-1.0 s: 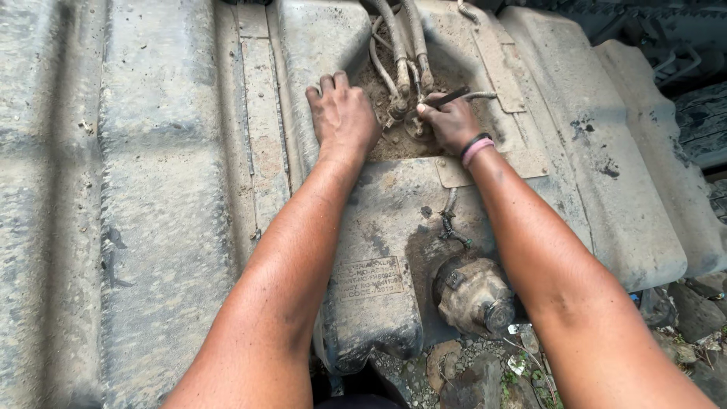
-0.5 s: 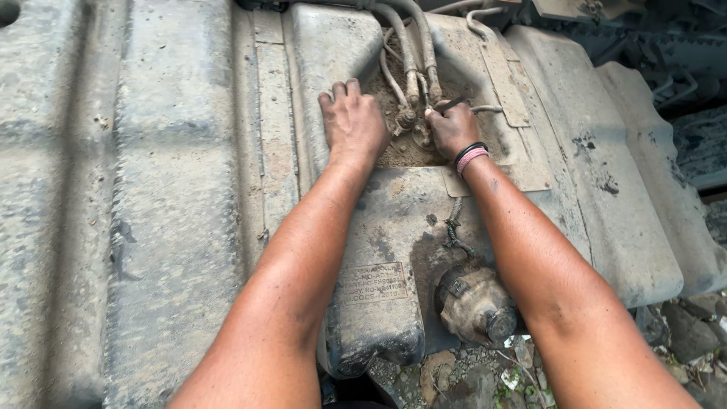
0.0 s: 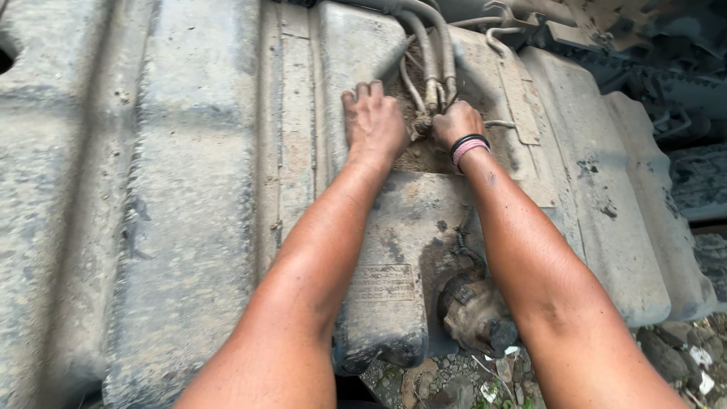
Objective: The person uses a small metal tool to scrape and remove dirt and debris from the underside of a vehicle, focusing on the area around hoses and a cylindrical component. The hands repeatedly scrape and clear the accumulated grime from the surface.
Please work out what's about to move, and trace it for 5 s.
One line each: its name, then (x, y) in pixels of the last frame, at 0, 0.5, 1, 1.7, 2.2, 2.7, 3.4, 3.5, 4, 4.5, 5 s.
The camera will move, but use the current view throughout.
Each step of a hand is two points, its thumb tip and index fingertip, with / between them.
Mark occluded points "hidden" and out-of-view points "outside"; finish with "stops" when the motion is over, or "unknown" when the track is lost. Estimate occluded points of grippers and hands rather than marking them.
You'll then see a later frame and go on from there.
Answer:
small dark metal scraping tool: (450, 102) (461, 113) (482, 131) (487, 141) (495, 144) (496, 141) (461, 107) (460, 102) (455, 101) (455, 90) (457, 79)
left hand: (390, 120)/(384, 115) (386, 119)/(385, 120) (390, 127)/(384, 128) (385, 126)/(381, 124) (391, 130)/(383, 130) (393, 129)/(380, 121) (391, 121)/(382, 122) (390, 121)/(382, 122) (398, 120)/(384, 117) stops
right hand: (443, 119)/(448, 120) (445, 137)/(451, 144) (458, 145)/(456, 154) (477, 150)/(481, 160) (475, 151)/(476, 153) (484, 142)/(487, 144) (449, 113)/(449, 114) (453, 107)/(455, 113) (463, 96)/(454, 101) (452, 97)/(452, 101) (453, 95)/(462, 94)

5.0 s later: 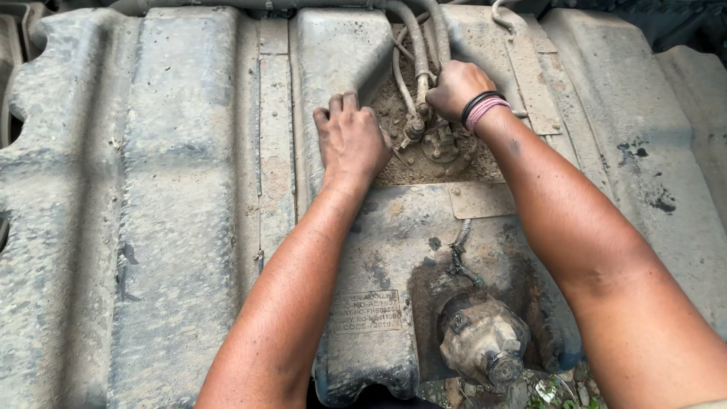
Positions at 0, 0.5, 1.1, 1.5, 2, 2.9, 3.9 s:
small dark metal scraping tool: (438, 75) (438, 63) (440, 58) (451, 55) (448, 72) (442, 106) hidden
right hand: (436, 94)/(448, 90) (437, 74)/(448, 85) (444, 70)/(448, 27) (446, 78)/(450, 75) (432, 89)/(444, 88) (434, 112)/(442, 115) (432, 142)/(443, 144)

